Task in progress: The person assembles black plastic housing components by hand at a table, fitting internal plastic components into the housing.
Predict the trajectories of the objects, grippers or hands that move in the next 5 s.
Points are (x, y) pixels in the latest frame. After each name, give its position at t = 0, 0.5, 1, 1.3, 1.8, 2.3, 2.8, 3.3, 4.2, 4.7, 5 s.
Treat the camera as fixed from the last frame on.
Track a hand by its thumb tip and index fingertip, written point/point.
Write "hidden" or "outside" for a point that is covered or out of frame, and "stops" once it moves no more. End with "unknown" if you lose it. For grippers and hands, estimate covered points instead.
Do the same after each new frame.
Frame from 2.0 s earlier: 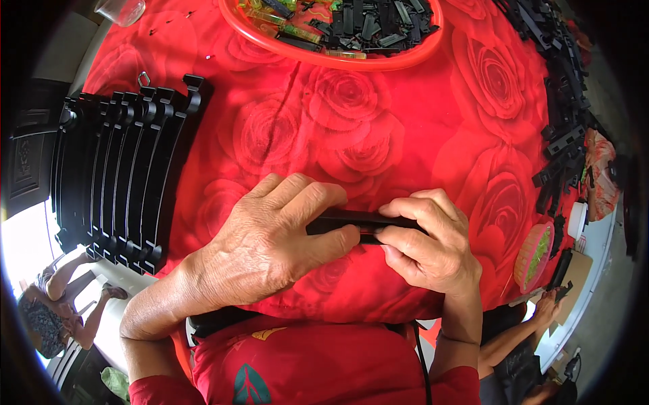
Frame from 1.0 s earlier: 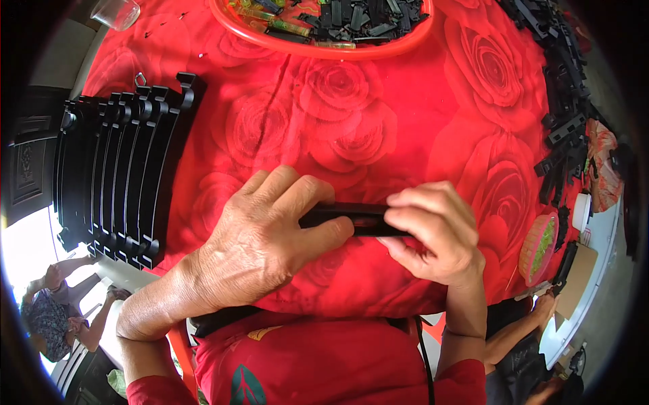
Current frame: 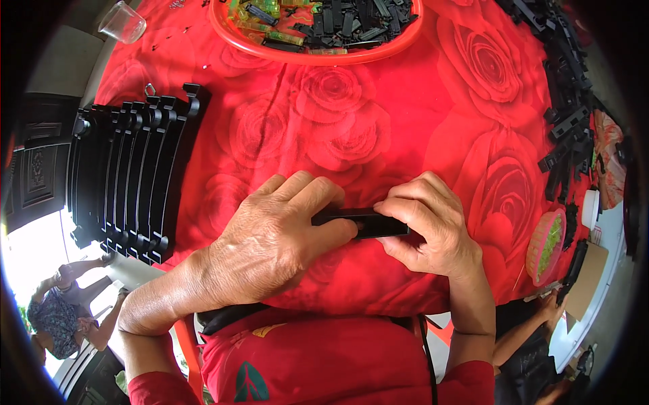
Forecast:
long black plastic housing with level vial: (359, 223) (358, 223) (351, 225) (352, 220) (352, 225) (357, 217) (347, 222) (340, 220) (361, 228) (355, 228) (356, 231)
left hand: (319, 243)/(345, 228) (319, 247)/(351, 228) (303, 244)/(329, 229) (303, 243)/(328, 228) (301, 247)/(326, 229) (283, 240)/(314, 199) (291, 244)/(323, 201) (292, 241)/(325, 202) (277, 242)/(317, 205) outside outside
right hand: (385, 234)/(381, 209) (383, 234)/(380, 212) (380, 232)/(382, 209) (385, 228)/(384, 207) (385, 234)/(384, 211) (392, 229)/(388, 211) (381, 234)/(366, 222) (372, 233)/(361, 222) (397, 234)/(401, 212) (391, 237)/(393, 215) (389, 240)/(393, 216)

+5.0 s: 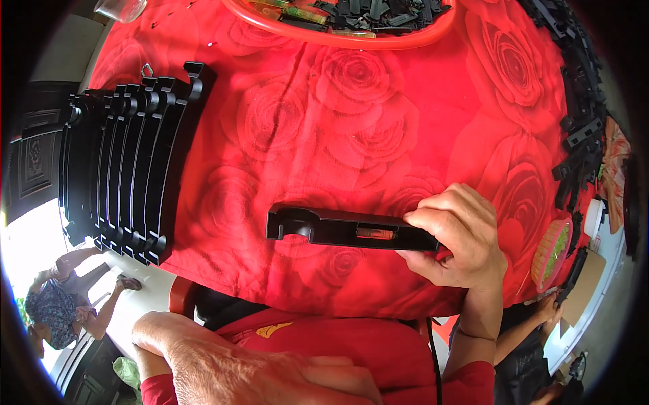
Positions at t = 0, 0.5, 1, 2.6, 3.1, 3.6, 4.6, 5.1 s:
long black plastic housing with level vial: (371, 231) (375, 229) (372, 234) (391, 242) (384, 226) (389, 226) stops
left hand: outside (324, 364)/(318, 345) (305, 253)/(331, 238) (339, 267)/(355, 237) (334, 243)/(362, 203) (349, 257)/(368, 228) (352, 251)/(368, 226) (348, 252)/(377, 230)
right hand: (405, 242)/(413, 219) (406, 243)/(415, 219) (407, 242)/(398, 232) (432, 229)/(440, 190) (424, 241)/(433, 211) (455, 194)/(459, 184) (461, 164)/(458, 165) outside

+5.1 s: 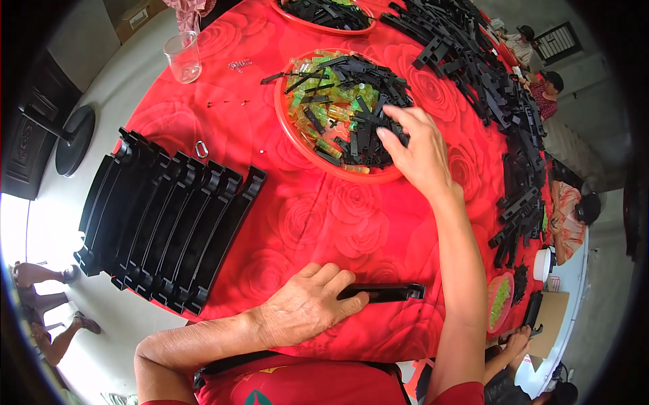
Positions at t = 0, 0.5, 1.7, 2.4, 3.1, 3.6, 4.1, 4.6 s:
long black plastic housing with level vial: (369, 293) (369, 296) (369, 295) (370, 293) (381, 297) (381, 297) (370, 295) (371, 299)
small flat black plastic strip: hidden (378, 123) (401, 262) (395, 269) (407, 264) (392, 290) (379, 302) (381, 305)
left hand: (340, 310)/(360, 295) (340, 314)/(361, 298) (333, 312)/(356, 299) (347, 311)/(367, 299) (356, 306)/(379, 284) (369, 308)/(378, 278) (332, 308)/(355, 282) (344, 311)/(357, 285)
right hand: (384, 131)/(387, 117) (373, 126)/(378, 120) (413, 261)/(411, 254) (397, 271)/(398, 262) (416, 271)/(419, 265) (405, 291)/(406, 287) (394, 305)/(398, 298) (395, 305)/(398, 298)

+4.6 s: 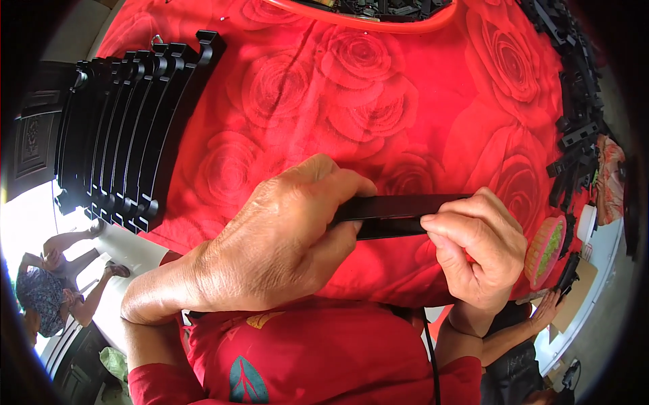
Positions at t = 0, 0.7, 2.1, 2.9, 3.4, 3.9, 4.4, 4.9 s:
long black plastic housing with level vial: (389, 214) (400, 221) (431, 218) (447, 219) (444, 221) (443, 220) (440, 213) (437, 206)
small flat black plastic strip: (404, 225) (411, 234) (442, 233) (456, 236) (448, 236) hidden hidden hidden
left hand: (345, 229)/(368, 189) (357, 232)/(370, 208) (383, 227)/(398, 203) (405, 225)/(418, 204) (407, 223)/(418, 203) (409, 228)/(429, 209) (408, 222)/(425, 204) (409, 215)/(425, 197)
right hand: (426, 229)/(430, 216) (430, 238)/(434, 228) (463, 240)/(479, 233) (475, 244)/(490, 244) (481, 230)/(503, 211) (459, 234)/(463, 208) (465, 233)/(457, 205) (457, 224)/(453, 196)

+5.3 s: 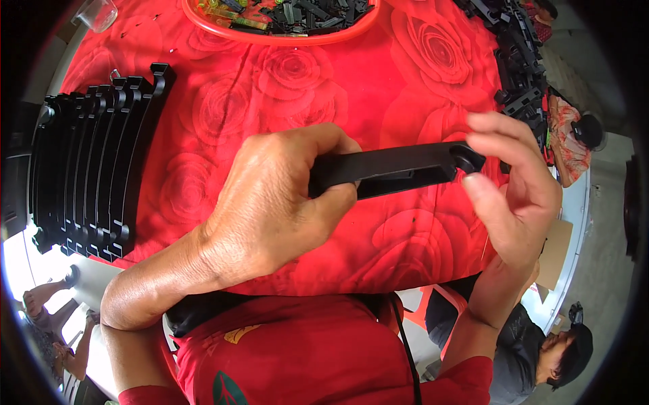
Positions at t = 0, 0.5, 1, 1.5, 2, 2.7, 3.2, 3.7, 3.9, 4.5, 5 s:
long black plastic housing with level vial: (379, 170) (372, 166) (340, 161) (341, 168) (341, 170) (346, 172) (344, 171) (348, 171) (346, 170) (343, 171) (342, 173)
left hand: (340, 185)/(347, 172) (334, 178)/(341, 159) (305, 172)/(310, 154) (328, 177)/(325, 149) (331, 182)/(328, 166) (329, 179)/(333, 162) (328, 181)/(329, 169) (329, 179)/(332, 166) (328, 180)/(332, 167) (320, 183)/(325, 173) (322, 184)/(326, 170)
right hand: (464, 184)/(463, 144) (412, 179)/(417, 160) (393, 160)/(394, 121) (374, 178)/(368, 163) (370, 181)/(364, 165) (368, 181)/(359, 164) (369, 182)/(359, 166) (372, 181)/(361, 163) (372, 182)/(359, 166) stops

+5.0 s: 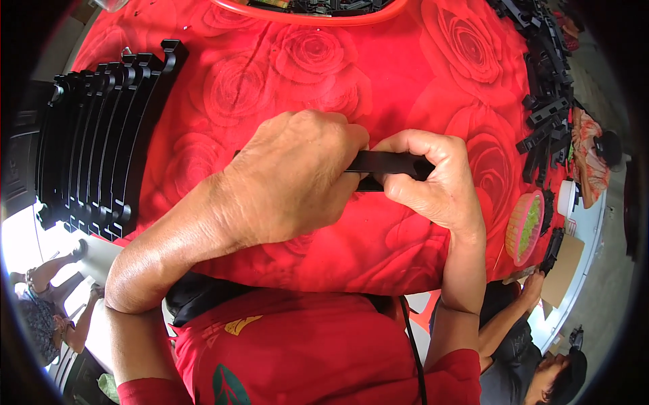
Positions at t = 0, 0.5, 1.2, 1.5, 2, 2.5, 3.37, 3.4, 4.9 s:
long black plastic housing with level vial: (359, 166) (344, 170) (346, 172) (349, 175) (361, 164) (353, 176) (345, 182) (342, 181) (352, 205)
left hand: (337, 176)/(342, 161) (324, 173)/(318, 155) (315, 174)/(310, 140) (307, 175)/(301, 148) (332, 199)/(347, 178) (331, 205)/(345, 188) (304, 199)/(319, 184) (303, 199)/(318, 183) (330, 230)/(323, 203)
right hand: (386, 177)/(375, 160) (389, 180)/(376, 162) (395, 183)/(388, 166) (389, 183)/(391, 155) (381, 185)/(375, 168) (380, 197)/(372, 180) (369, 196)/(370, 186) (369, 194)/(371, 184) (389, 231)/(384, 208)

